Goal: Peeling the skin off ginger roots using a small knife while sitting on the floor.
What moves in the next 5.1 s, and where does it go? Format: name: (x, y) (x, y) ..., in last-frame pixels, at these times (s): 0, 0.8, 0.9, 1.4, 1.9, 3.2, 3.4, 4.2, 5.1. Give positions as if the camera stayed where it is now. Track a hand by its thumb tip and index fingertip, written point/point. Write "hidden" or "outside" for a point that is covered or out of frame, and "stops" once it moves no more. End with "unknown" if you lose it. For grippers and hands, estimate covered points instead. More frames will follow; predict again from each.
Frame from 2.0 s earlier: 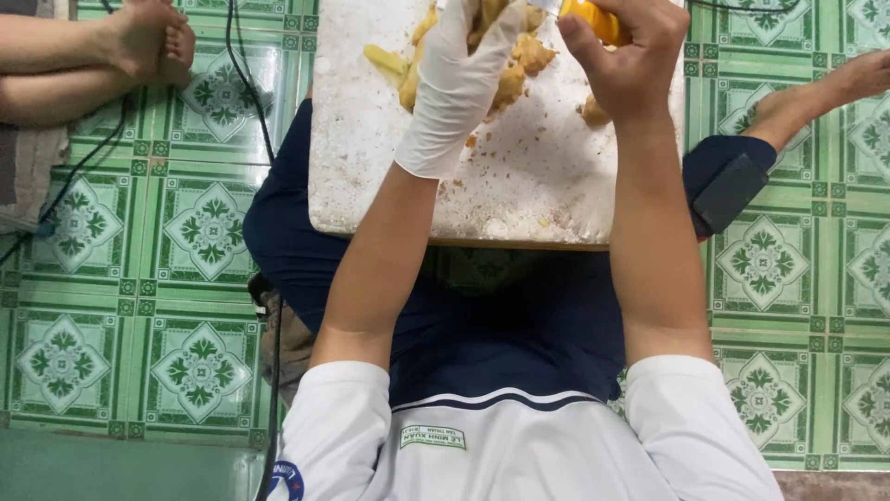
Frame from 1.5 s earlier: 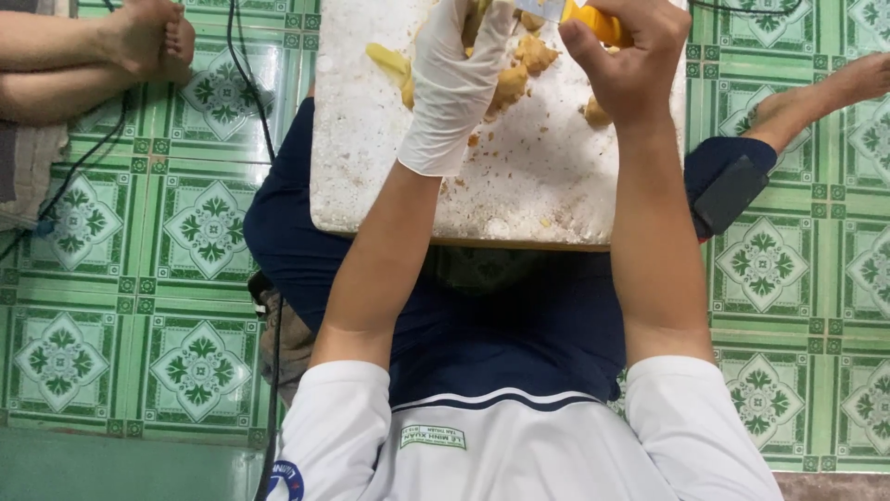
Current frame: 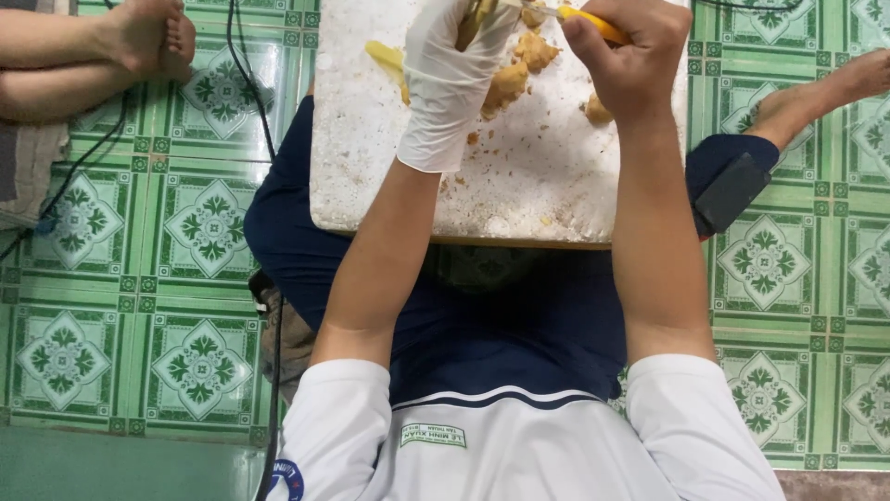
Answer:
yellow-handled small knife: (563, 13) (560, 16) (562, 13) (556, 24) (558, 16) (570, 9) (571, 9) (566, 12) (585, 14)
left hand: (516, 8)/outside (518, 11)/outside (519, 10)/outside (521, 12)/outside (518, 7)/outside (522, 6)/outside (513, 3)/outside (514, 9)/outside (507, 26)/outside
right hand: (565, 23)/(574, 15) (568, 27)/(570, 28) (567, 28)/(573, 21) (563, 30)/(565, 33) (562, 30)/(569, 30) (577, 13)/(585, 38) (569, 20)/(574, 16) (552, 32)/(576, 11) (555, 25)/(593, 26)

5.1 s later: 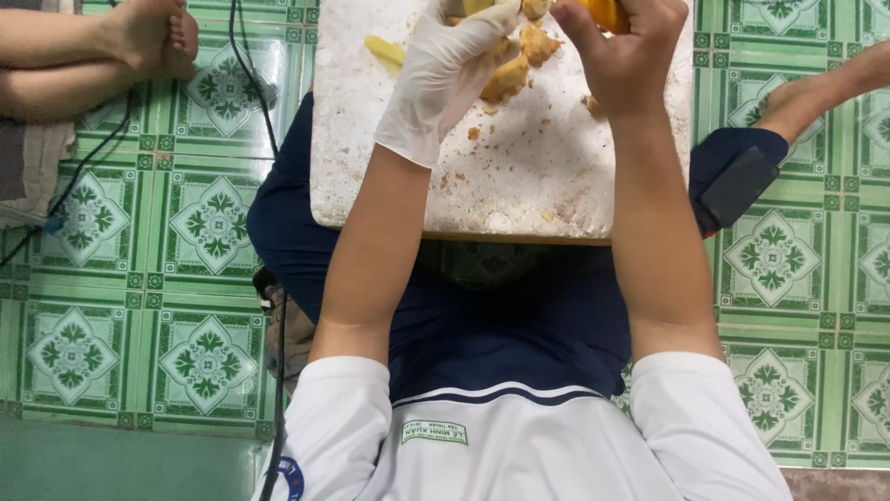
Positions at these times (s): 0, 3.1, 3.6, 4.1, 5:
yellow-handled small knife: (584, 7) hidden (643, 9) (554, 9) hidden
partly peeled ginger root: (477, 7) (471, 14) (447, 33) (447, 32) (436, 30)
left hand: (504, 20)/outside (508, 5)/outside (451, 11)/(466, 11) (429, 23)/(457, 47) (417, 21)/outside
right hand: (553, 19)/(593, 19) outside/(621, 12) outside/(628, 3) (565, 19)/(565, 33) outside/(604, 17)

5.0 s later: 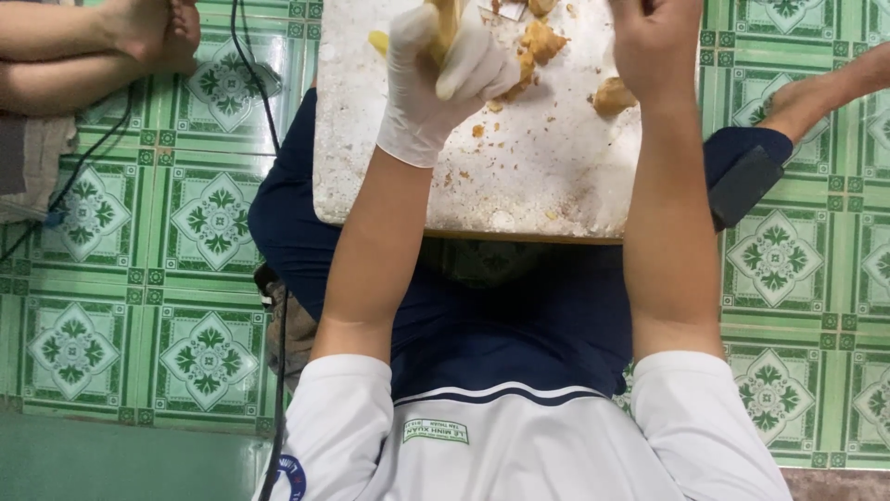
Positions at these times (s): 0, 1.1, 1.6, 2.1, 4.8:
yellow-handled small knife: hidden (649, 8) (597, 17) (549, 24) (570, 12)
partly peeled ginger root: (442, 25) (477, 21) (470, 21) (462, 21) (458, 22)
left hand: (423, 16)/outside outside unknown
right hand: outside/(613, 13) outside outside/(635, 19) (563, 37)/(570, 15) (576, 23)/(587, 12)

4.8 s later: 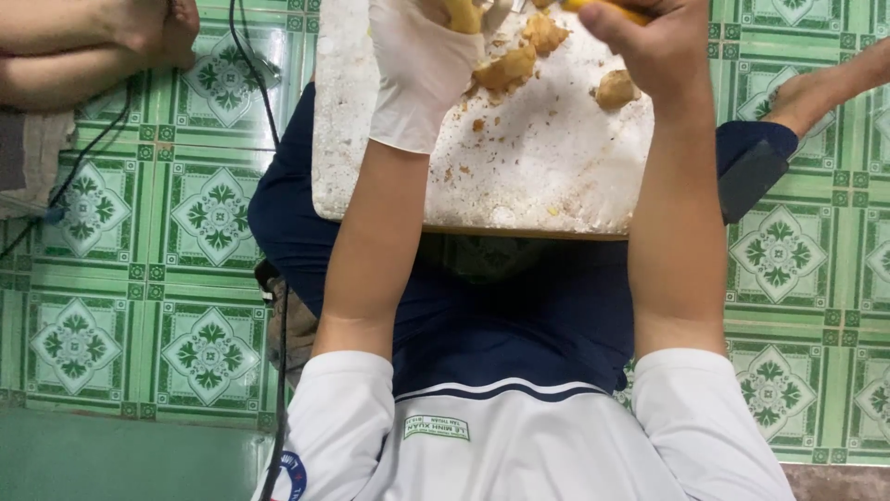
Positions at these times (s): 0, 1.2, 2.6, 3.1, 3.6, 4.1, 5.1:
yellow-handled small knife: (576, 4) (559, 18) (559, 23) (562, 16) (558, 22) (559, 24) (640, 9)
partly peeled ginger root: (462, 14) (449, 28) (450, 31) (446, 28) (446, 32) (446, 33) (460, 24)
right hand: (582, 16)/(594, 4) (576, 24)/(582, 2) (575, 29)/(581, 10) (577, 25)/(584, 7) (574, 30)/(582, 7) (575, 29)/(582, 11) (593, 6)/(620, 2)

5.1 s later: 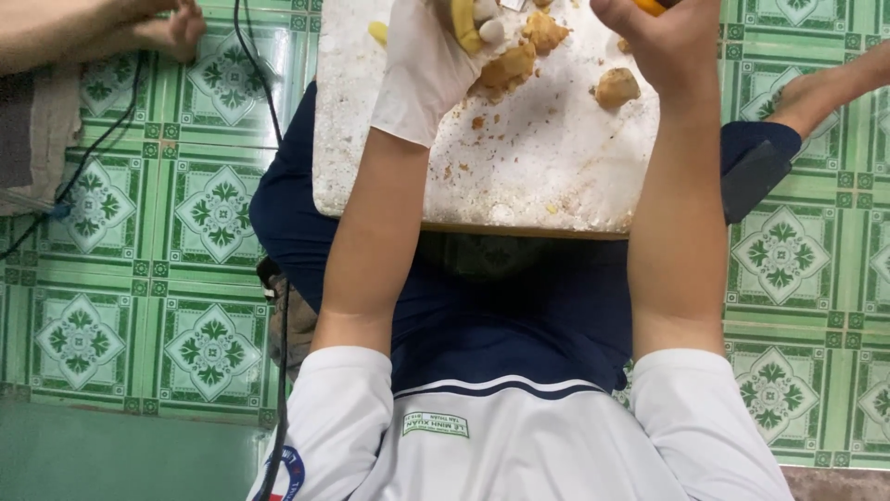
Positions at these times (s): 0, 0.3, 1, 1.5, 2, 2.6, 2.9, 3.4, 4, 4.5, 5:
yellow-handled small knife: (645, 6) (578, 2) (572, 3) (565, 9) (565, 8) (556, 20) (562, 10) (556, 27) (561, 23) (564, 12) (554, 32)
partly peeled ginger root: (463, 21) (452, 21) (446, 24) (445, 22) (441, 23) (438, 27) (435, 22) stops
left hand: outside outside/(446, 1) outside/(445, 2) outside outside outside/(434, 2) outside outside outside outside outside/(428, 1)
right hand: (598, 2)/outside (589, 11)/(607, 17) (583, 12)/(603, 14) (580, 20)/outside (581, 15)/(599, 11) (576, 26)/(585, 11) (581, 17)/outside (577, 30)/(586, 14) (579, 30)/(586, 14) (580, 23)/(587, 10) (575, 34)/(584, 21)

